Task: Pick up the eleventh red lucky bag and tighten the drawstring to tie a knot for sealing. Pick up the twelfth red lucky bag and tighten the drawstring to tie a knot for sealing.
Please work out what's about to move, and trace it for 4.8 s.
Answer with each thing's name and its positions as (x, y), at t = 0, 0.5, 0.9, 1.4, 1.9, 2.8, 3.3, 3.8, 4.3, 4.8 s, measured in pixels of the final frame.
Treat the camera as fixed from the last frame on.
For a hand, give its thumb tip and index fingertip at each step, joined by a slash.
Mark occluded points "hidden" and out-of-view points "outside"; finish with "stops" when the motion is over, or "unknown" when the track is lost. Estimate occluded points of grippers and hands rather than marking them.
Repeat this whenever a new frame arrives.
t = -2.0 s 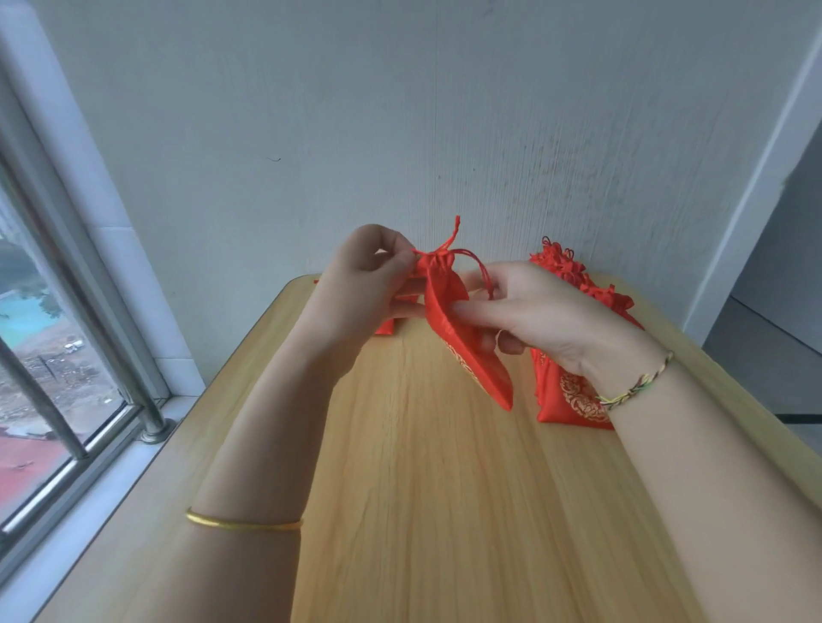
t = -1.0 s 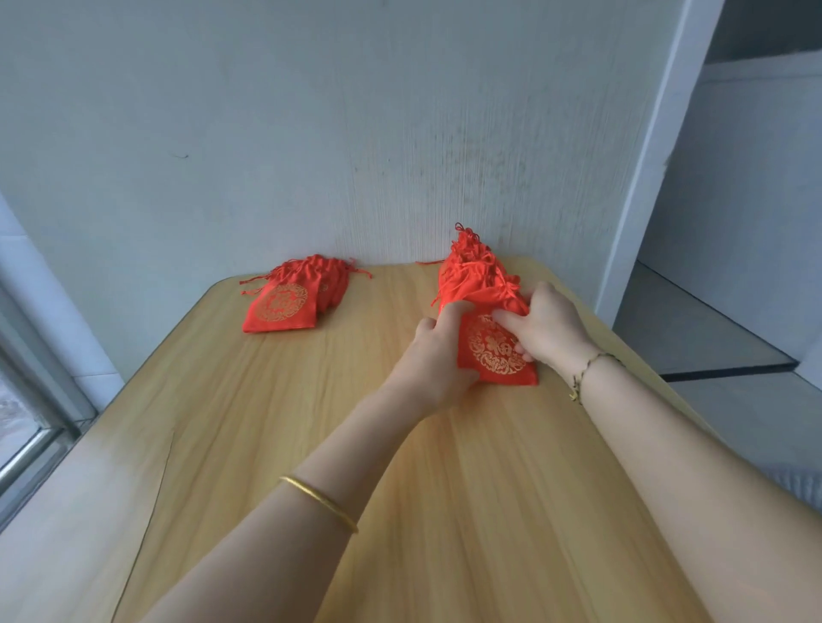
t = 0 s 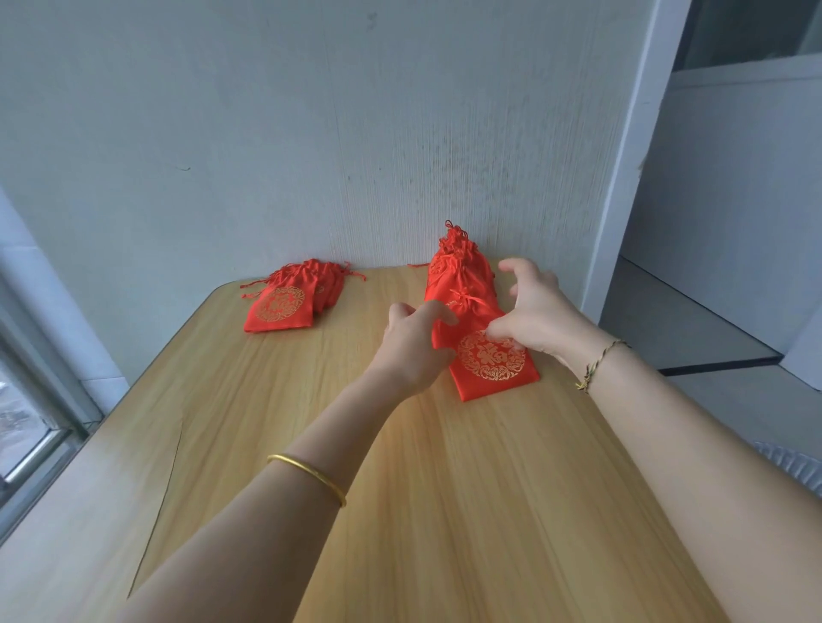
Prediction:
red drawstring bag with gold emblem: (487, 348) (460, 350) stops
red drawstring bag with gold emblem: (280, 304) (280, 304) (269, 306) (302, 367) (314, 387) (276, 394) (278, 419) (271, 421) (253, 394) (258, 393)
left hand: (448, 349)/(455, 318) (319, 334)/(310, 308) (309, 336)/(301, 317) (306, 350)/(286, 321) (309, 366)/(299, 336) (280, 359)/(284, 330) (272, 353)/(275, 349) (245, 365)/(269, 355) (237, 331)/(248, 319) (238, 328)/(249, 315)
right hand: (486, 330)/(497, 259) (388, 294)/(374, 263) (354, 345)/(354, 308) (364, 348)/(366, 317) (367, 344)/(370, 315) (348, 343)/(351, 354) (373, 340)/(359, 341) (385, 343)/(373, 326) (369, 358)/(360, 336) (343, 361)/(350, 365)

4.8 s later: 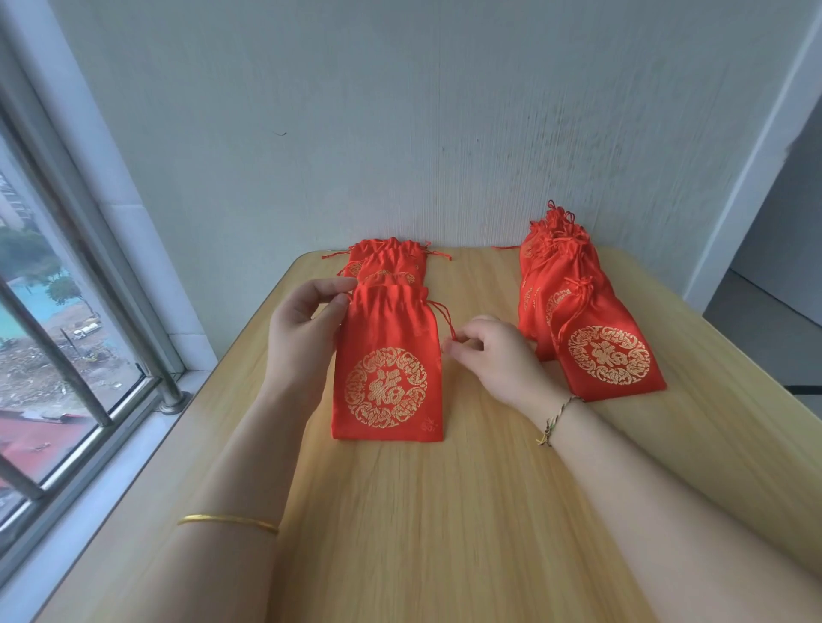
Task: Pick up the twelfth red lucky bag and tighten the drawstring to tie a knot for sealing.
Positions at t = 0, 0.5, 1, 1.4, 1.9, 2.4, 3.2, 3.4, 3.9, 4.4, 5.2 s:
red drawstring bag with gold emblem: (388, 370) (386, 384) (396, 377) (397, 367) (388, 337) (414, 370) (431, 365) (432, 339) (438, 355) (420, 331) (433, 313)
left hand: (342, 298)/(355, 286) (330, 316)/(338, 310) (304, 319)/(314, 324) (300, 297)/(301, 315) (270, 279)/(261, 293) (415, 206)/(439, 212) (433, 213)/(446, 219) (430, 216)/(443, 214) (438, 222)/(466, 181) (436, 219)/(449, 202) (347, 226)/(359, 235)
right hand: (439, 342)/(443, 347) (483, 302)/(477, 321) (490, 297)/(479, 319) (495, 286)/(495, 301) (513, 254)/(514, 267) (470, 173)/(459, 207) (457, 205)/(456, 237) (442, 223)/(451, 254) (444, 223)/(426, 233) (457, 212)/(457, 233) (496, 227)/(504, 234)

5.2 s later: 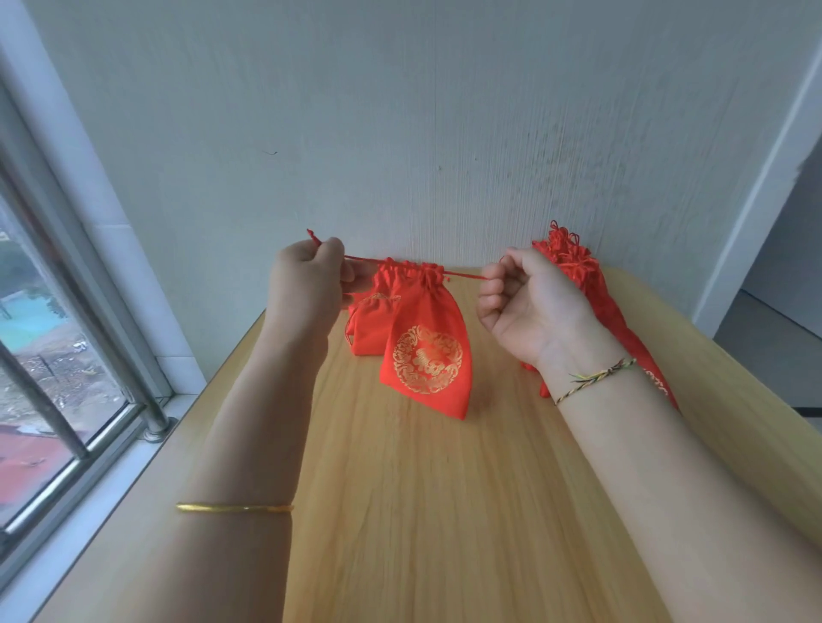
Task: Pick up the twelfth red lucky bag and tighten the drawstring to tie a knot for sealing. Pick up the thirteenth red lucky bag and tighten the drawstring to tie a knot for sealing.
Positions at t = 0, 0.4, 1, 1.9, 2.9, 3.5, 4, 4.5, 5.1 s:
red drawstring bag with gold emblem: (428, 348) (401, 358) (453, 370) (452, 374) (426, 359) (565, 359) (625, 394) (614, 398) (611, 404)
left hand: (334, 253)/(346, 265) (398, 224)/(410, 253) (429, 264)/(436, 281) (416, 251)/(419, 239) (409, 262)/(414, 272) (488, 256)/(475, 252) (592, 420)/(574, 370) (553, 398)/(569, 366) (481, 364)/(472, 337)
right hand: (496, 254)/(505, 262) (488, 232)/(488, 246) (448, 260)/(439, 255) (444, 271)/(445, 281) (477, 283)/(474, 286) (551, 327)/(567, 333) (610, 351)/(647, 349) (611, 374)/(656, 344) (558, 304)/(588, 279)

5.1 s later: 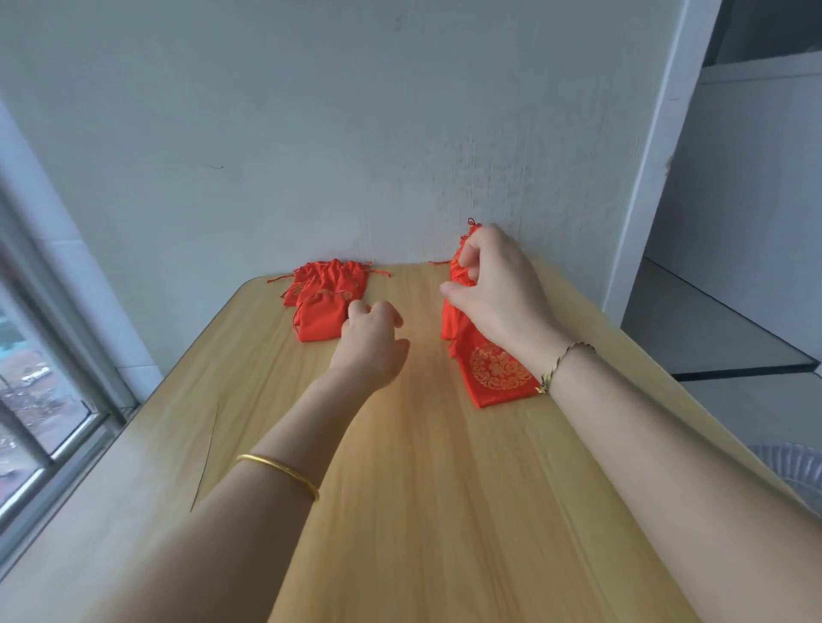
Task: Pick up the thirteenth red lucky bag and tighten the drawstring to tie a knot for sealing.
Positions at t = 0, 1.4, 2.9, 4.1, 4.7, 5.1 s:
small plain red drawstring bag: (321, 317) (359, 371) (333, 361) (288, 343) (340, 380) (336, 374)
left hand: (402, 337)/(396, 316) (344, 340)/(345, 335) (253, 329)/(258, 338) (216, 284)/(228, 295) (330, 317)/(341, 323) (306, 306)/(319, 311)
right hand: (447, 280)/(465, 259) (391, 342)/(361, 323) (409, 315)/(398, 318) (401, 309)/(392, 326) (328, 246)/(322, 267) (327, 297)/(325, 308)

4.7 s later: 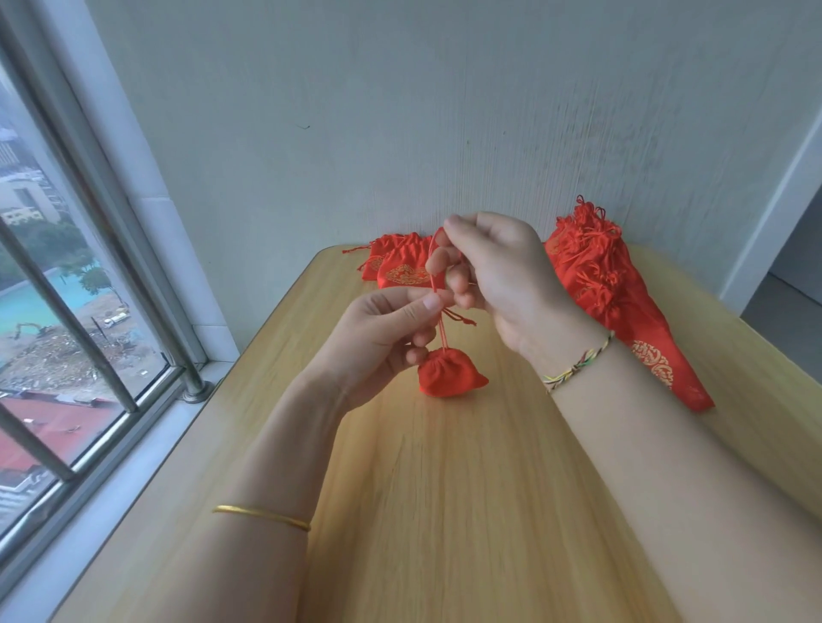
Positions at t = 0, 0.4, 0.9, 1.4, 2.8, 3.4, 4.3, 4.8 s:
small plain red drawstring bag: (450, 374) (438, 364) (440, 364) (457, 368) (426, 340) (423, 368) (433, 388) (426, 387)
left hand: (445, 301)/(458, 309) (414, 286)/(429, 292) (415, 298)/(412, 298) (423, 309)/(414, 297) (368, 288)/(388, 300) (418, 290)/(425, 298) (420, 311)/(420, 314) (411, 315)/(408, 321)
right hand: (447, 218)/(441, 242) (434, 277)/(427, 289) (428, 307)/(426, 313) (427, 314)/(429, 315) (480, 283)/(484, 289) (466, 263)/(469, 273) (420, 327)/(432, 310) (410, 331)/(415, 322)

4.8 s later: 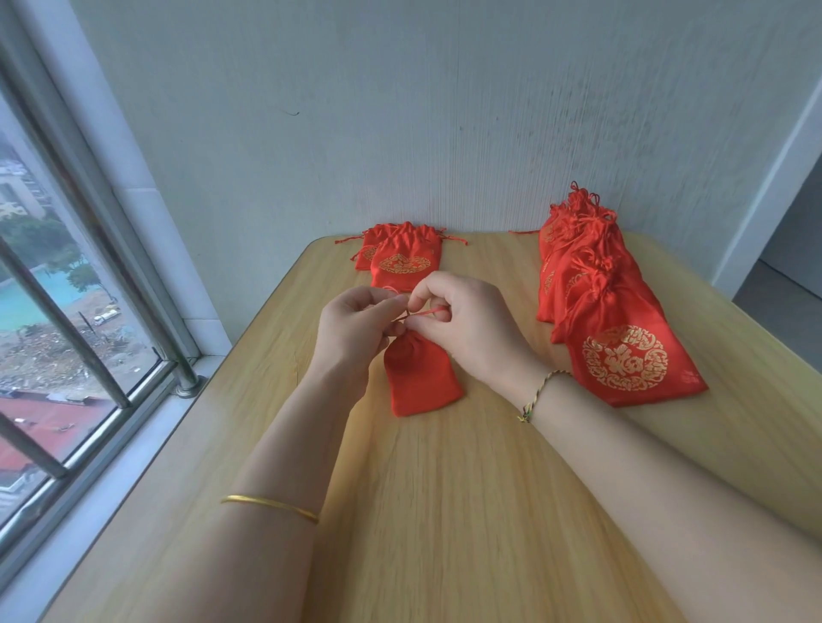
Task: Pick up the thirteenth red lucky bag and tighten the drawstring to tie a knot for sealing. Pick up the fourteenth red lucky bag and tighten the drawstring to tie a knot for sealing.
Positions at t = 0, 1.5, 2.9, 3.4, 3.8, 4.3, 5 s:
small plain red drawstring bag: (421, 375) (418, 342) (504, 326) (611, 354) (621, 352) stops
red drawstring bag with gold emblem: (406, 261) (406, 261) (406, 261) (406, 261) (406, 261) (427, 298) (437, 393)
left hand: (405, 302)/(403, 308) (402, 298)/(406, 305) (412, 298)/(425, 304) (417, 309)/(423, 309) (409, 309)/(407, 276) (424, 285)/(421, 272) (414, 324)/(420, 312)
right hand: (404, 319)/(410, 310) (440, 302)/(435, 306) (501, 278)/(508, 286) (639, 302)/(657, 286) (469, 321)/(460, 301) (487, 316)/(480, 292) (487, 319)/(462, 285)

